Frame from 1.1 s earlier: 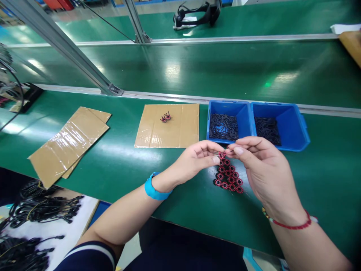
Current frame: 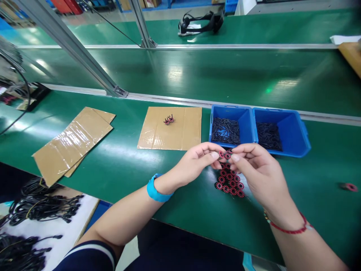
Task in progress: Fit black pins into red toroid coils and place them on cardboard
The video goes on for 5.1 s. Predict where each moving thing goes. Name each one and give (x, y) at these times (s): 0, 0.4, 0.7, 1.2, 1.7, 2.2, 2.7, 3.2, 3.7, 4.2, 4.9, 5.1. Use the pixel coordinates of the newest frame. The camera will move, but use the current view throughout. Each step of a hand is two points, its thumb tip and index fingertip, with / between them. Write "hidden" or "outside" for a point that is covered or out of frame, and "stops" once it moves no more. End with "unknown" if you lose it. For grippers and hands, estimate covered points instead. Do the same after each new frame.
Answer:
red toroid coil: (223, 156) (224, 157) (224, 158) (224, 159) (224, 157) (224, 159) (223, 157) (224, 158) (225, 161) (222, 157) (224, 164) (222, 162)
left hand: (223, 154)/(225, 153) (224, 156)/(226, 155) (225, 157)/(225, 156) (227, 160)/(227, 157) (225, 157)/(225, 154) (227, 161)/(230, 157) (222, 156)/(225, 153) (224, 159)/(221, 154) (227, 162)/(223, 157) (223, 157)/(222, 155) (223, 158)/(226, 162) (221, 155)/(225, 161)
right hand: (230, 155)/(233, 153) (230, 155)/(232, 155) (228, 156)/(227, 157) (226, 158)/(227, 163) (229, 156)/(229, 155) (231, 156)/(229, 161) (231, 158)/(222, 153) (230, 155)/(228, 157) (226, 158)/(227, 162) (226, 156)/(226, 157) (233, 157)/(232, 160) (243, 149)/(241, 150)

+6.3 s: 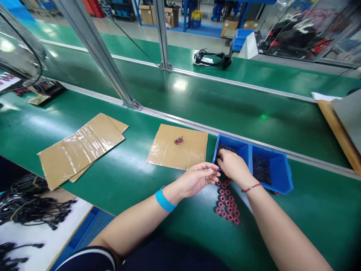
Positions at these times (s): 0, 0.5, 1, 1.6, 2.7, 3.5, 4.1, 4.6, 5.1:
red toroid coil: (217, 170) (217, 174) (218, 175) (218, 176) (219, 177) (221, 181) (221, 181) (218, 174) (217, 173)
black pin: hidden (227, 150) (223, 173) (225, 171) (230, 173) (228, 178) (227, 178) (221, 168) (221, 168)
left hand: (216, 171)/(217, 169) (218, 173)/(218, 170) (217, 175)/(220, 170) (218, 177)/(220, 172) (219, 176)/(220, 173) (223, 181)/(226, 178) (224, 181)/(226, 179) (220, 175)/(220, 169) (221, 177)/(216, 170)
right hand: (219, 158)/(216, 158) (231, 151)/(226, 152) (223, 174)/(218, 176) (238, 169)/(235, 167) (242, 174)/(237, 171) (236, 169)/(236, 168) (233, 173)/(232, 170) (239, 170)/(239, 165) (234, 169)/(231, 166)

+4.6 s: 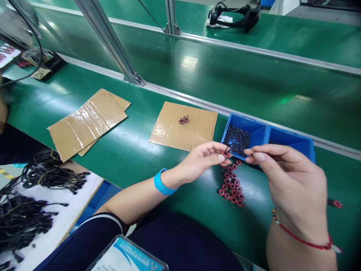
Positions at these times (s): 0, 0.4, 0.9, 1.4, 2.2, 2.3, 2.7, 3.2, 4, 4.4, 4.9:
red toroid coil: (228, 155) (226, 155) (225, 155) (191, 133) (184, 129) stops
red toroid coil: hidden hidden hidden (223, 165) (225, 167) (225, 165) (226, 158) (232, 165) stops
black pin: (231, 150) (231, 150) (229, 150) (195, 131) hidden hidden hidden hidden hidden hidden hidden
black pin: hidden hidden hidden hidden hidden hidden (272, 146) (238, 159) (236, 163) (235, 162) hidden
left hand: (229, 158)/(229, 151) (229, 160)/(225, 152) (228, 160)/(228, 149) (191, 135)/(193, 134) (223, 170)/(224, 166) (224, 168)/(225, 166) (232, 165)/(231, 156) (235, 168)/(232, 161) (233, 165)/(231, 160) stops
right hand: (253, 152)/(254, 147) (247, 151)/(244, 148) (249, 153)/(245, 140) (272, 150)/(272, 148) (266, 151)/(262, 152) (269, 149)/(264, 150) (273, 149)/(268, 149) (245, 156)/(246, 159) (237, 163)/(238, 164) stops

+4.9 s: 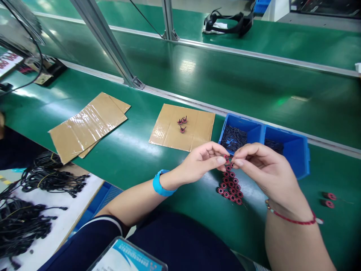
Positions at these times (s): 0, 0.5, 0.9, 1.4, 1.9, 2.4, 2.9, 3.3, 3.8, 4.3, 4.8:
right hand: (233, 159)/(236, 159) (232, 159)/(233, 163) (236, 160)/(236, 165) (242, 154)/(246, 150) (242, 153)/(246, 150) (243, 153)/(245, 150) (242, 153)/(245, 149) (243, 152)/(246, 148) (236, 156)/(238, 155) (240, 154)/(236, 157) (231, 157)/(231, 158)

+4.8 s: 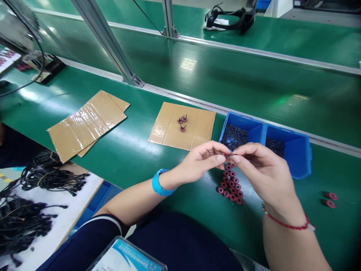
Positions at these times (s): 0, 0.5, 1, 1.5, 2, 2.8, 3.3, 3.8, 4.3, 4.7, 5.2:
red toroid coil: (227, 157) (225, 155) (227, 158) (228, 158) (227, 159) (219, 148) stops
black pin: hidden hidden hidden hidden hidden hidden (236, 140) (225, 154) (224, 150) (224, 148) (241, 146)
left hand: (228, 158)/(230, 156) (226, 154)/(230, 151) (227, 157)/(227, 150) (228, 156)/(226, 155) (227, 155)/(227, 157) (220, 146)/(219, 145) stops
right hand: (231, 157)/(232, 158) (231, 155)/(224, 156) (233, 154)/(229, 153) (234, 155)/(230, 152) (236, 154)/(234, 160) (231, 138)/(228, 140) (239, 139)/(239, 139) (229, 156)/(227, 160) (225, 153)/(221, 155) (225, 149)/(222, 148) (244, 147)/(242, 145)

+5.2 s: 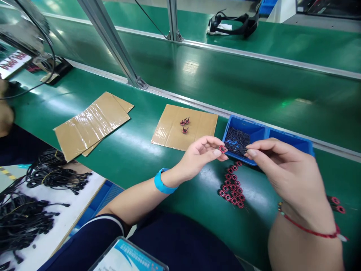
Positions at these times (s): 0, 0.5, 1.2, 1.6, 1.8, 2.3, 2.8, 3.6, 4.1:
red toroid coil: (223, 150) (223, 150) (224, 151) (224, 152) (225, 153) (228, 158) (228, 159) (228, 162) (228, 162)
black pin: (243, 150) (239, 151) (236, 151) (238, 151) (242, 150) (241, 153) (239, 154) (234, 156) (233, 156)
left hand: (224, 151)/(221, 147) (224, 151)/(222, 147) (226, 153)/(224, 148) (225, 152)/(225, 148) (225, 154)/(226, 150) (228, 158)/(231, 156) (229, 158)/(231, 156) (228, 154)/(230, 161) (229, 155)/(229, 161)
right hand: (247, 150)/(245, 149) (249, 153)/(245, 154) (245, 153)/(241, 153) (246, 153)/(240, 151) (249, 151)/(243, 148) (249, 152)/(244, 151) (246, 155)/(241, 155) (246, 158)/(241, 157) (247, 159)/(241, 158)

